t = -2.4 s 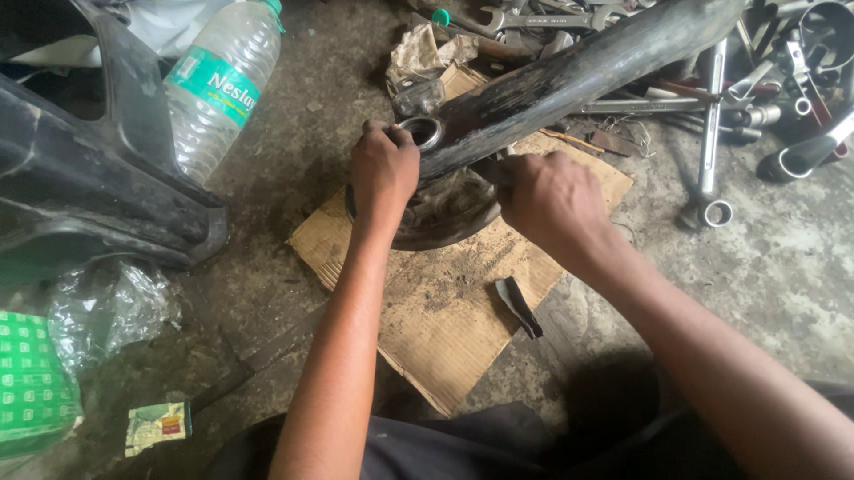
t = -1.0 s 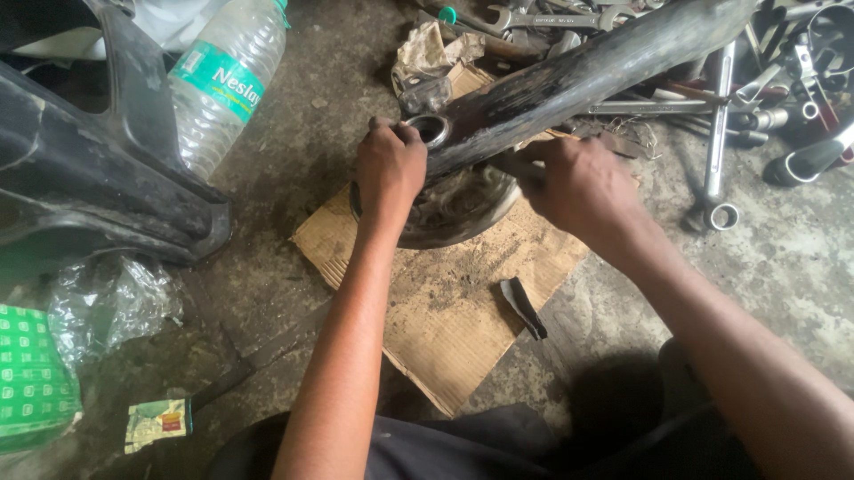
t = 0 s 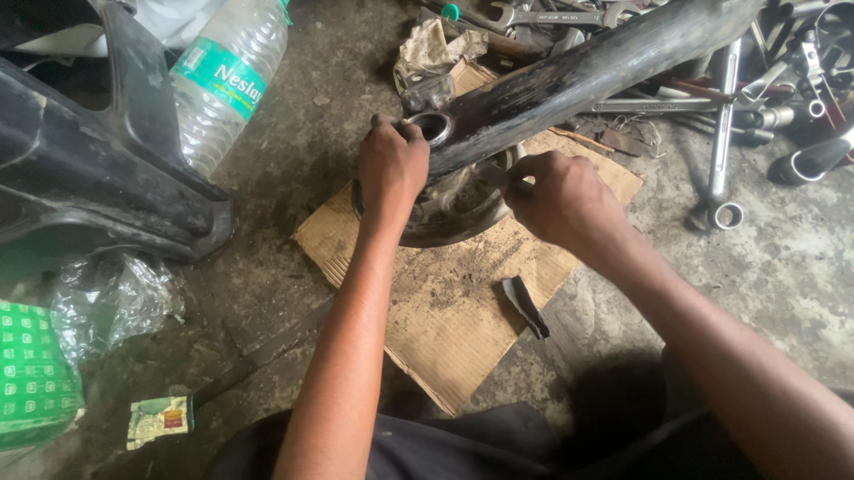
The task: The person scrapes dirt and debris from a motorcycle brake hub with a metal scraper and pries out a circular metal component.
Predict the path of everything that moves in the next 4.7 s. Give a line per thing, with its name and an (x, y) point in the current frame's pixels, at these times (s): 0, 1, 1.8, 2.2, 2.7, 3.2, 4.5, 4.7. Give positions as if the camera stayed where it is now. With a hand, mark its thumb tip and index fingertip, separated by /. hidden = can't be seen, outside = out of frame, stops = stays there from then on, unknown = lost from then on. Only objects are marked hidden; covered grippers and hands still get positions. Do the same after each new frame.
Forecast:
flat metal scraper: (507, 181) (506, 190) (502, 193) (500, 185) (504, 186) (505, 189) (510, 164) (512, 172)
right hand: (509, 183)/(505, 182) (509, 200)/(491, 177) (506, 210)/(490, 185) (523, 193)/(486, 176) (515, 204)/(503, 188) (504, 214)/(495, 177) (536, 157)/(511, 163) (519, 175)/(500, 169)

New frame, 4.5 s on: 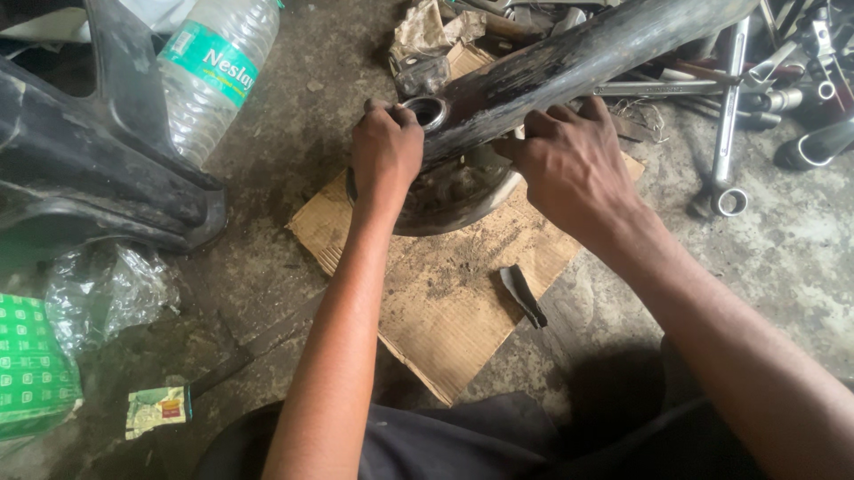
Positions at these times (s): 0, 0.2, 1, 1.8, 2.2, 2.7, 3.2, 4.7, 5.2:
flat metal scraper: (507, 152) (509, 159) (513, 161) (497, 158) (505, 157) (497, 156) (536, 143) (547, 161) (603, 258)
left hand: (398, 105)/(394, 114) (399, 104)/(393, 114) (398, 108)/(394, 117) (398, 106)/(394, 114) (398, 105)/(393, 114) (397, 105)/(393, 114) (396, 106)/(391, 115) (412, 119)/(394, 121) (415, 117)/(386, 112)
right hand: (533, 145)/(508, 150) (516, 163)/(497, 157) (526, 163)/(506, 161) (517, 145)/(484, 150) (536, 159)/(497, 156) (509, 144)/(476, 154) (589, 160)/(596, 138) (578, 142)/(561, 147) (600, 236)/(615, 244)

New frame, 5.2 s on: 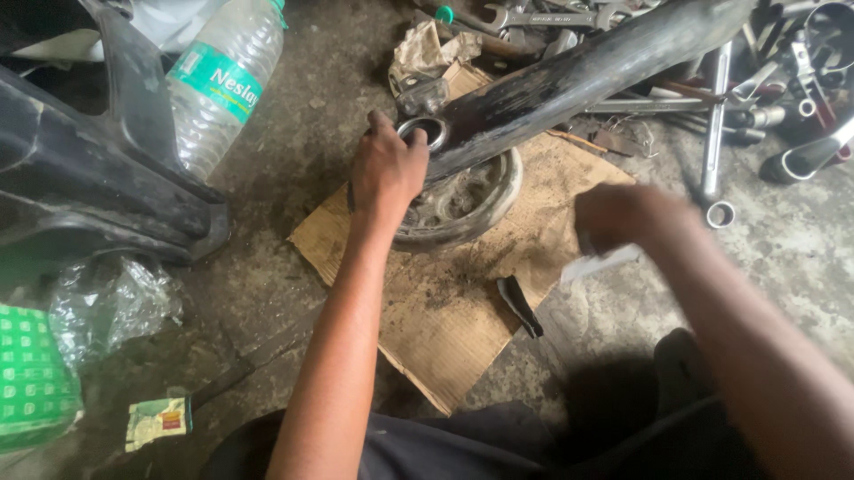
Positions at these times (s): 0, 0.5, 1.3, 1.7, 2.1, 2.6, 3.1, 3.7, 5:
flat metal scraper: (598, 261) (578, 292) stops
folded dark sandpaper strip: (519, 305) (512, 295) (502, 222) (478, 223) (474, 217) (490, 200) (489, 195) (457, 222) (449, 232)
left hand: (415, 126)/(386, 121) (424, 133)/(392, 124) (429, 135)/(410, 127) (428, 137)/(412, 130) (437, 134)/(390, 105) (427, 129)/(412, 131) (421, 127)/(408, 125) (428, 122)/(411, 133) (427, 126)/(405, 127)
right hand: (596, 241)/(610, 249) (500, 297)/(484, 282) (518, 207)/(498, 208) (496, 208)/(482, 216) (483, 211)/(473, 214) (493, 205)/(473, 214) (492, 198)/(473, 204) (468, 211)/(443, 217) (455, 226)/(444, 233)

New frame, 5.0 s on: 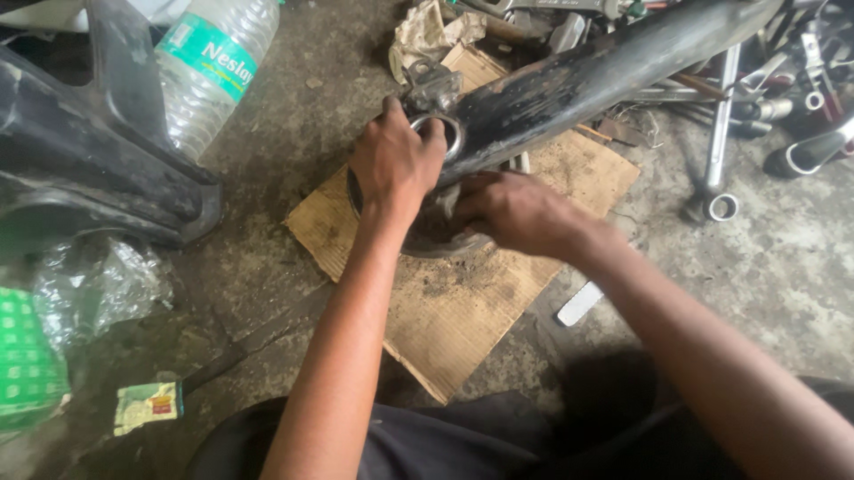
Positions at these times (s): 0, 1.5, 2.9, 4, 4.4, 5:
folded dark sandpaper strip: (450, 224) (472, 212) (505, 176) (434, 235) (438, 239) (428, 242)
left hand: (427, 115)/(404, 116) (431, 120)/(410, 124) (435, 120)/(410, 128) (434, 128)/(409, 137) (437, 105)/(408, 118) (450, 104)/(421, 133)
right hand: (455, 219)/(444, 225) (465, 222)/(456, 221) (515, 167)/(492, 166) (433, 230)/(417, 234) (443, 238)/(438, 234) (430, 248)/(426, 239)

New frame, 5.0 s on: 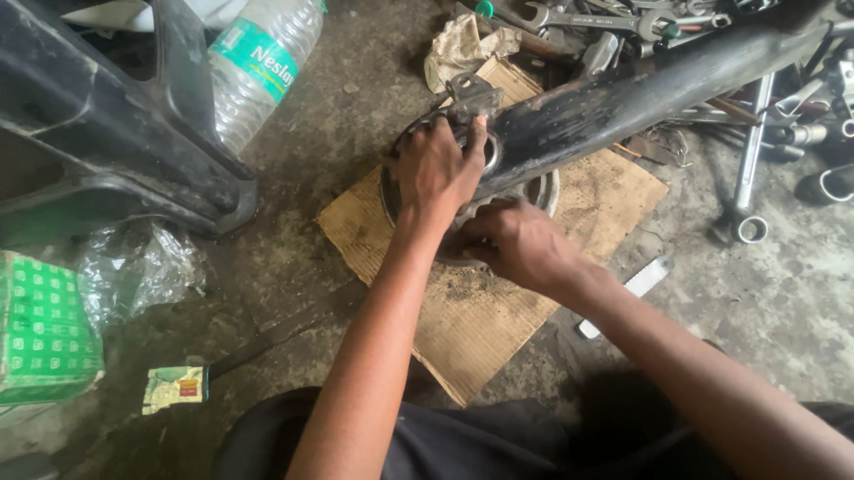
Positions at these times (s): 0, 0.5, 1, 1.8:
folded dark sandpaper strip: (458, 247) (460, 246) (487, 233) (470, 239)
left hand: (483, 113)/(452, 141) (488, 112)/(448, 119) (485, 139)/(450, 113) (484, 149)/(449, 107)
right hand: (460, 253)/(455, 244) (456, 254)/(450, 244) (490, 248)/(481, 239) (464, 246)/(447, 238)

